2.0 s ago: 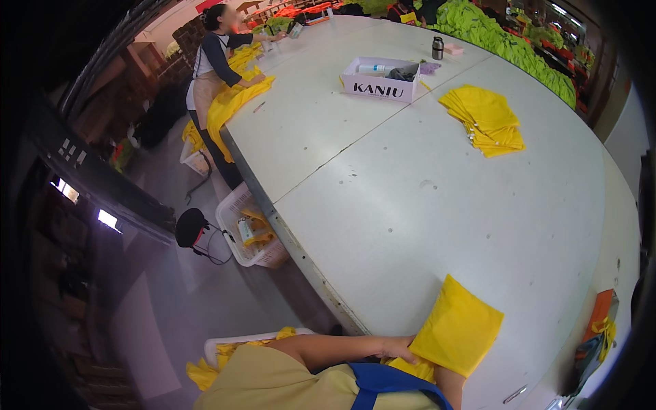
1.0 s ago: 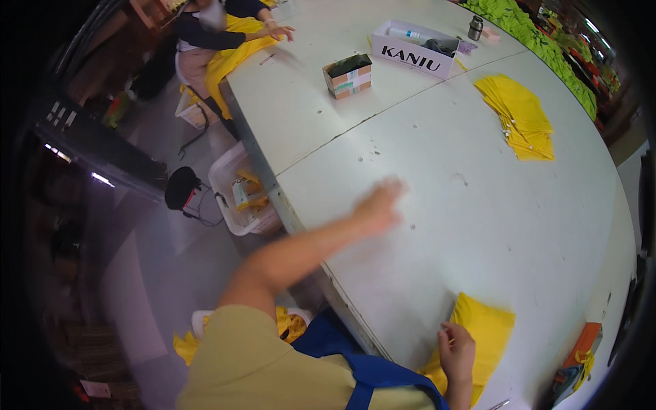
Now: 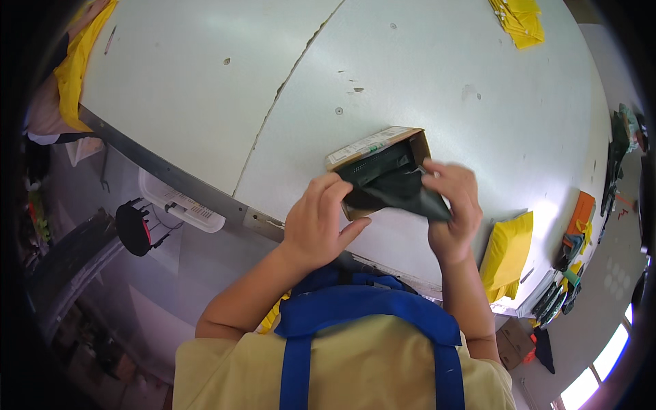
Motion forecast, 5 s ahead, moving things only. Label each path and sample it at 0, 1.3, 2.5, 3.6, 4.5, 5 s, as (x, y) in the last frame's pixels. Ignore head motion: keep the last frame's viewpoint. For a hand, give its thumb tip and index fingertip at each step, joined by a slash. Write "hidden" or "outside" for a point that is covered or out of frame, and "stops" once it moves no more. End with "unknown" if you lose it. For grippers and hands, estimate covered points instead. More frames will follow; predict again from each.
small cardboard box: (379, 169) (386, 184) (409, 201) (404, 184) stops
dark green fabric piece: (402, 193) (241, 70) stops
bunch of dark plastic packets: (377, 164) (355, 178) (462, 209) hidden (426, 213) (426, 213)
pink thread snips: hidden hidden hidden (423, 177) (475, 199) (489, 223)
silver thread snips: hidden hidden hidden (387, 174) (358, 163) (377, 175)
left hand: (362, 226)/(349, 179) (350, 189)/(335, 148) (354, 185)/(368, 176) (407, 187)/(415, 177) (374, 171)/(369, 156) (398, 187)/(402, 174)
right hand: (428, 197)/(429, 181) (381, 174)/(380, 174) (488, 219)/(488, 199) (434, 219)/(441, 199) (468, 225)/(464, 208) (474, 233)/(475, 230)

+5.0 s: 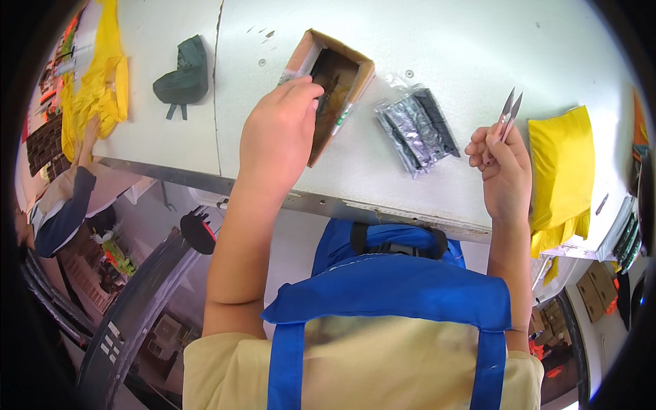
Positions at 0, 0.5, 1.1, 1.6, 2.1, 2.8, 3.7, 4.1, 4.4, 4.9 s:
small cardboard box: (328, 94) (328, 94) (328, 94) (328, 94) (328, 94) (329, 88) (275, 44) (316, 49) (352, 71) (285, 49)
bunch of dark plastic packets: (416, 129) (422, 129) (447, 141) (532, 153) (485, 147) (331, 87) (257, 43) (284, 45) (346, 74) (297, 54)
pink thread snips: (506, 118) (475, 138) (504, 159) (533, 168) (561, 178) (532, 182) (607, 212) hidden hidden hidden
grey metal thread snips: (602, 204) (602, 204) (602, 204) (602, 204) (602, 204) (602, 204) (602, 204) (604, 206) (600, 106) (468, 22)
left hand: (318, 104)/(316, 89) (409, 168)/(370, 123) (444, 174)/(453, 150) (449, 194)/(450, 164) (454, 185)/(431, 114) (339, 134)/(316, 92) (266, 72)/(245, 46) (288, 94)/(250, 61) (351, 120)/(290, 82) (318, 90)/(246, 72)
right hand: (488, 138)/(487, 134) (449, 152)/(452, 146) (477, 176)/(479, 152) (548, 173)/(536, 173) (519, 174)/(521, 171) (546, 175)/(522, 192) (612, 209)/(608, 203) (600, 199)/(597, 201) (595, 120)/(598, 110) (470, 41)/(462, 23)

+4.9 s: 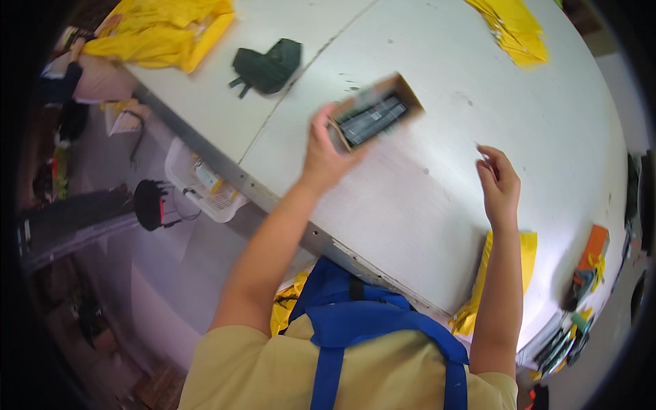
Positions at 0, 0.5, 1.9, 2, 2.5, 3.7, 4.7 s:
yellow zip pouch with folded raincoat: (497, 277) (497, 277) (497, 277) (497, 277) (497, 277) (507, 279) (498, 297)
small cardboard box: (375, 113) (298, 28) (328, 32) stops
dark green fabric piece: (266, 68) (266, 68) outside outside (328, 6) (345, 6) (345, 6)
bunch of dark plastic packets: (372, 119) hidden (326, 19) (326, 19) hidden hidden hidden
pink thread snips: hidden (549, 291) (535, 294) (536, 293) (523, 306) (547, 283) (545, 286)
left hand: (364, 150)/(326, 105) (272, 51)/(241, 31) (239, 19)/(236, 3) outside (342, 25)/(337, 31) (468, 302)/(464, 278) (460, 320)/(460, 294)
right hand: (479, 166)/(479, 153) (544, 290)/(542, 288) (532, 290)/(530, 286) (532, 289)/(530, 286) (520, 303)/(517, 301) (541, 281)/(551, 281) (485, 317)/(486, 317)

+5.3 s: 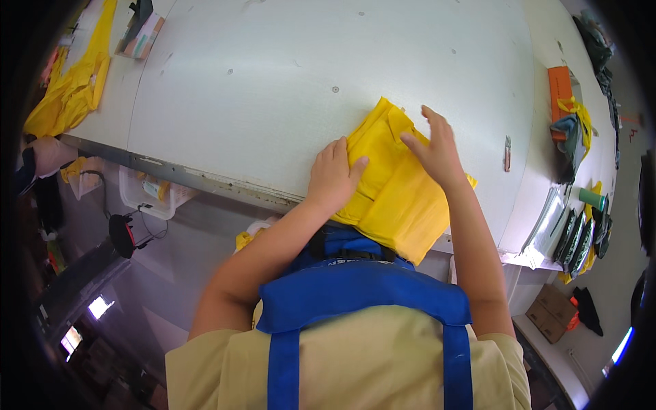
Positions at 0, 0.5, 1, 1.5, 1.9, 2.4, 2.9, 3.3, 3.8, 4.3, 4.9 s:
yellow zip pouch with folded raincoat: (400, 184) (391, 180) (388, 185) (391, 188) (391, 188) (395, 192) (402, 192) (406, 190) (403, 180) (402, 192) (415, 168)
left hand: (363, 161)/(342, 138) (377, 160)/(361, 144) (367, 157)/(364, 154) (372, 155)/(372, 157) (386, 138)/(388, 140) (391, 177)/(391, 178) (382, 169)/(377, 164) (382, 137)/(379, 129) (376, 148)/(374, 145) (345, 180)/(342, 175) (368, 169)/(369, 169)
right hand: (408, 133)/(424, 113) (389, 136)/(399, 114) (393, 148)/(402, 132) (404, 159)/(408, 140) (400, 157)/(401, 135) (409, 154)/(411, 134) (420, 153)/(416, 136) (412, 161)/(409, 135) (403, 153)/(414, 141) (403, 153)/(411, 138) (397, 182)/(403, 169)

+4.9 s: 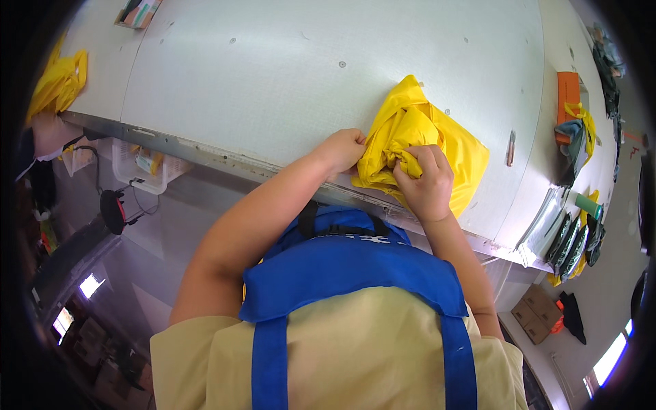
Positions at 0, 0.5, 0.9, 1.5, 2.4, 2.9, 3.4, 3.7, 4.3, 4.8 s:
yellow zip pouch with folded raincoat: (422, 152) (424, 143) (425, 143) (420, 141) (416, 137) (423, 133) (423, 143) (421, 141) (422, 141) (416, 141)
left hand: (372, 149)/(372, 149) (375, 139)/(373, 138) (373, 151)/(369, 146) (393, 145)/(381, 130) (374, 130)/(372, 116) (384, 124)/(380, 120) (392, 130)/(389, 121) (384, 119)/(383, 116) (392, 122)/(385, 117) (362, 156)/(356, 111)
right hand: (402, 164)/(410, 151) (399, 163)/(405, 138) (389, 171)/(382, 157) (371, 178)/(366, 171) (358, 156)/(358, 120) (374, 163)/(387, 124) (393, 168)/(397, 161) (356, 189)/(352, 182) (378, 168)/(375, 164) (418, 87)/(418, 79)

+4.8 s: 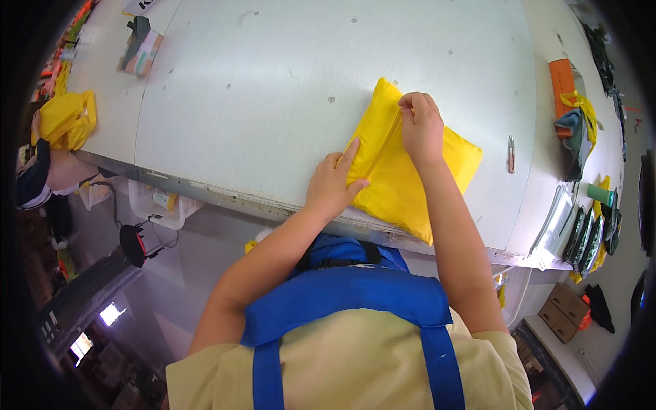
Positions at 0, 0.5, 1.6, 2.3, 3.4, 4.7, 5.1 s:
yellow zip pouch with folded raincoat: (410, 164) (514, 243) hidden hidden hidden hidden hidden
loose yellow raincoat: hidden hidden (269, 278) (258, 280) (260, 372) (423, 44) (425, 34)
left hand: (362, 185)/(351, 142) (460, 298)/(495, 267) (304, 273)/(293, 269) (276, 288)/(279, 281) (186, 329)/(193, 300) (439, 149)/(453, 115) (438, 71)/(413, 55)
right hand: (404, 110)/(403, 103) (483, 283)/(515, 264) (372, 205)/(368, 201) (284, 237)/(284, 231) outside (421, 178)/(427, 162) (387, 129)/(411, 91)

